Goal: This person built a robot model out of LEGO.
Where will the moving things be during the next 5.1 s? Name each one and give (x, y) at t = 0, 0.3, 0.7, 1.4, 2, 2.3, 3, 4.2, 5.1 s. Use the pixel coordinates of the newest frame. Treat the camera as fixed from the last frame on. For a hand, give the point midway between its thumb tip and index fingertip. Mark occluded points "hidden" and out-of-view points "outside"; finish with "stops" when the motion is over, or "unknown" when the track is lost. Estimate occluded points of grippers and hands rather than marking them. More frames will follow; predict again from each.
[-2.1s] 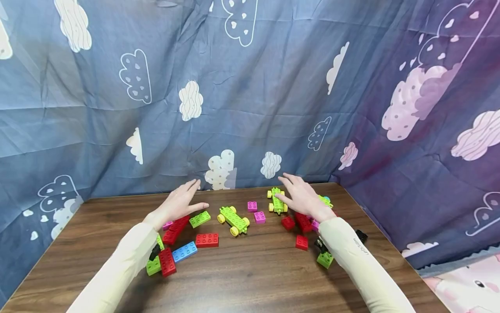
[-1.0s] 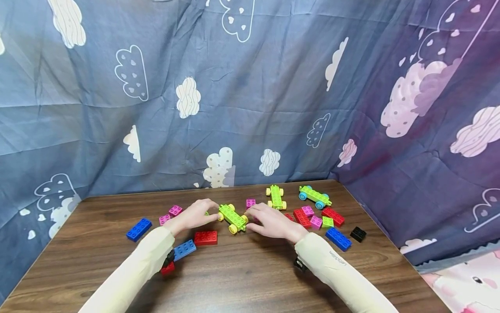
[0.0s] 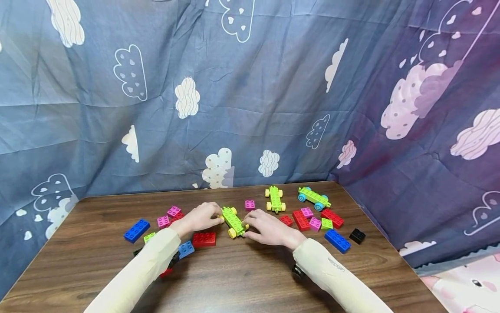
lime green wheeled base with yellow wheels: (234, 222) (234, 224) (235, 225) (236, 228) (237, 235) (236, 236) stops
left hand: (230, 220) (233, 222) (233, 221) (233, 222) (234, 226) stops
right hand: (252, 230) (252, 233) (253, 234) (256, 236) (255, 241) (254, 243) (252, 247) (263, 216) (265, 217)

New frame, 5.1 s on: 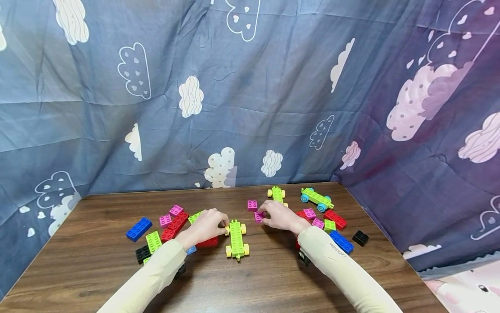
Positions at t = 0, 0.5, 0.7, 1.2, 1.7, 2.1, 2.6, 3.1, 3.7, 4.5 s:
small pink square brick: (259, 217) (259, 217) (259, 217) (258, 218) (259, 219) (258, 220) (253, 221) (249, 223) (244, 226) (239, 227)
right hand: (267, 217) (268, 217) (269, 217) (269, 219) (270, 218) (267, 219) (263, 220) (258, 223) (253, 225) (248, 227)

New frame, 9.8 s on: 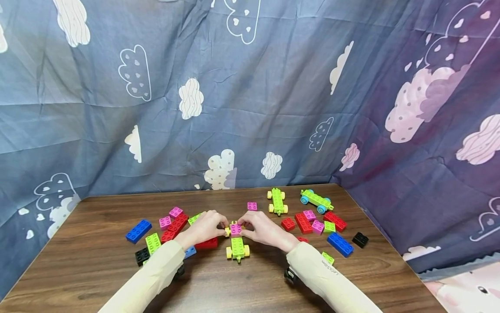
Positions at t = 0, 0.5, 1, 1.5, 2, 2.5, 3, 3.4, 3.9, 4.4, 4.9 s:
left hand: (236, 231) (236, 231) (236, 232) (236, 232) (236, 231) (236, 231) (236, 231) (230, 222) (221, 216) (216, 217) (215, 218)

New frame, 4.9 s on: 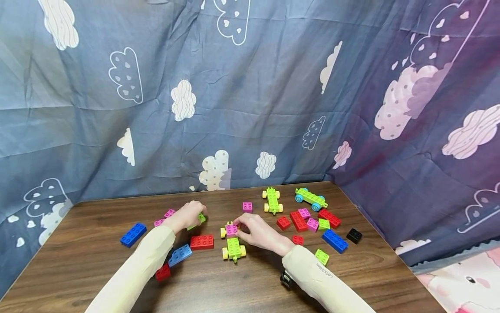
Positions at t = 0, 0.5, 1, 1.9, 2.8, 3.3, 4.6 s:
lime green rectangular brick: (197, 221) (199, 222) (202, 222) (201, 221) (205, 220) (206, 221) (219, 223)
left hand: (210, 219) (212, 220) (216, 218) (209, 221) (213, 222) (214, 222) (227, 224)
right hand: (243, 229) (243, 229) (243, 229) (243, 229) (243, 229) (245, 230) (249, 240)

